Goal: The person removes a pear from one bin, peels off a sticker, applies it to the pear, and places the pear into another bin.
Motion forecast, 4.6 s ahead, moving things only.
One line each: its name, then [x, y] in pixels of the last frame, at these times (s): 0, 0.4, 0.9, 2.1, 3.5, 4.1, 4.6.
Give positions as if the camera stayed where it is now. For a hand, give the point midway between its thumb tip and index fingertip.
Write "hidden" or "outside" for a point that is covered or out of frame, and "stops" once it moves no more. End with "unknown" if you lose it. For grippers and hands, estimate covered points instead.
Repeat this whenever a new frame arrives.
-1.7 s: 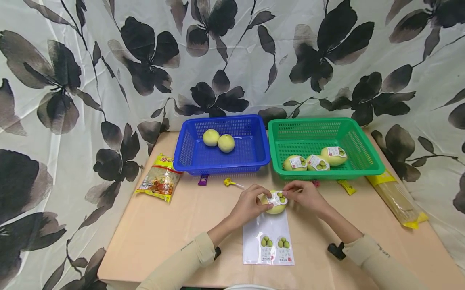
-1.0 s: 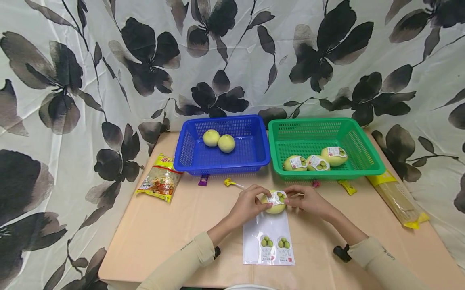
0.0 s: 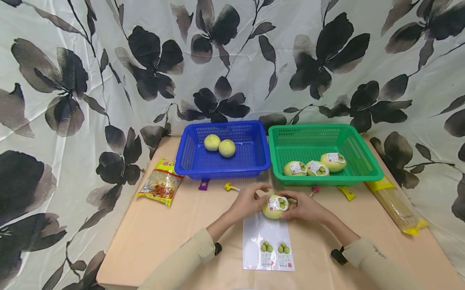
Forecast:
pale yellow pear with label: [275, 207] [280, 206] [288, 187] [290, 148] [287, 155] stops
left hand: [271, 194] [282, 176] [281, 178] [285, 181] [285, 181] [278, 178] [220, 172]
right hand: [279, 206] [286, 205] [295, 186] [293, 145] [292, 154] [295, 150] [271, 136]

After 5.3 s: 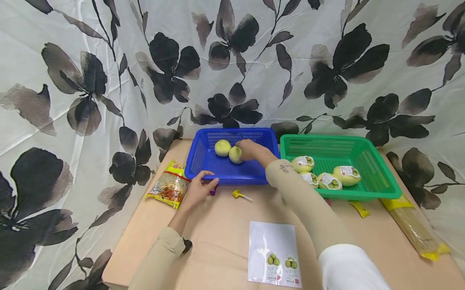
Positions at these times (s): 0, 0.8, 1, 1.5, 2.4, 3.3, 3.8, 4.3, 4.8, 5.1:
pale yellow pear: [237, 155] [240, 157] [240, 158] [237, 160] [235, 165] [236, 165] [256, 186] [273, 213] [278, 213] [278, 214]
right hand: [237, 152] [239, 155] [239, 156] [238, 161] [236, 165] [238, 165] [260, 186] [278, 213] [283, 213] [283, 214]

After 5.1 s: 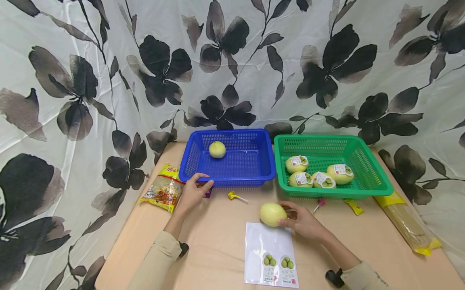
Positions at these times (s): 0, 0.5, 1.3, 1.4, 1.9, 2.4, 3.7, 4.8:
white sticker with pear picture: [270, 267] [270, 267] [270, 267] [270, 267] [270, 267] [269, 270] [274, 209] [275, 209]
left hand: [209, 181] [210, 180] [248, 224] [249, 227] [250, 228] [248, 239] [252, 223] [268, 212]
right hand: [277, 214] [276, 212] [280, 223] [275, 235] [269, 262] [268, 267] [283, 208] [284, 210]

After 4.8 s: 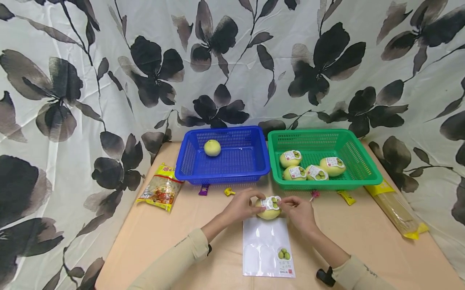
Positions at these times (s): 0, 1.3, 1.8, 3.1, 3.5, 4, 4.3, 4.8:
pale yellow pear: [268, 209] [268, 209] [268, 209] [288, 199] [299, 169] [307, 146] [311, 153] [311, 156]
white sticker with pear picture: [271, 203] [270, 203] [271, 204] [293, 195] [304, 164] [310, 142] [312, 148] [312, 152]
left hand: [264, 206] [263, 207] [262, 207] [281, 183] stops
right hand: [279, 204] [275, 206] [272, 209] [294, 198] [306, 167] [313, 145] [317, 150] [317, 155]

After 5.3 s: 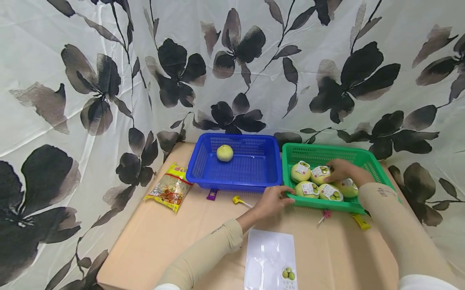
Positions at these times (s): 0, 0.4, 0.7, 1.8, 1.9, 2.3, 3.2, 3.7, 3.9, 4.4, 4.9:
pale yellow pear: [225, 153] [225, 153] [225, 153] [225, 153] [225, 153] [225, 153] [225, 153] [224, 154] [227, 160] [224, 164] [226, 165]
left hand: [295, 198] [295, 198] [295, 198] [276, 192] [261, 188] [221, 182] [216, 183] stops

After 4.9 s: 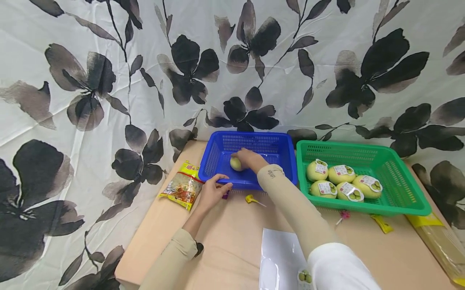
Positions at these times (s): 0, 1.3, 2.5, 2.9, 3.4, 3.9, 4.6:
pale yellow pear: [238, 163] [234, 167] [243, 162] [263, 170] [284, 203] [296, 216] [297, 217]
right hand: [234, 162] [237, 167] [245, 163] [265, 171] [288, 204] [299, 216] [300, 217]

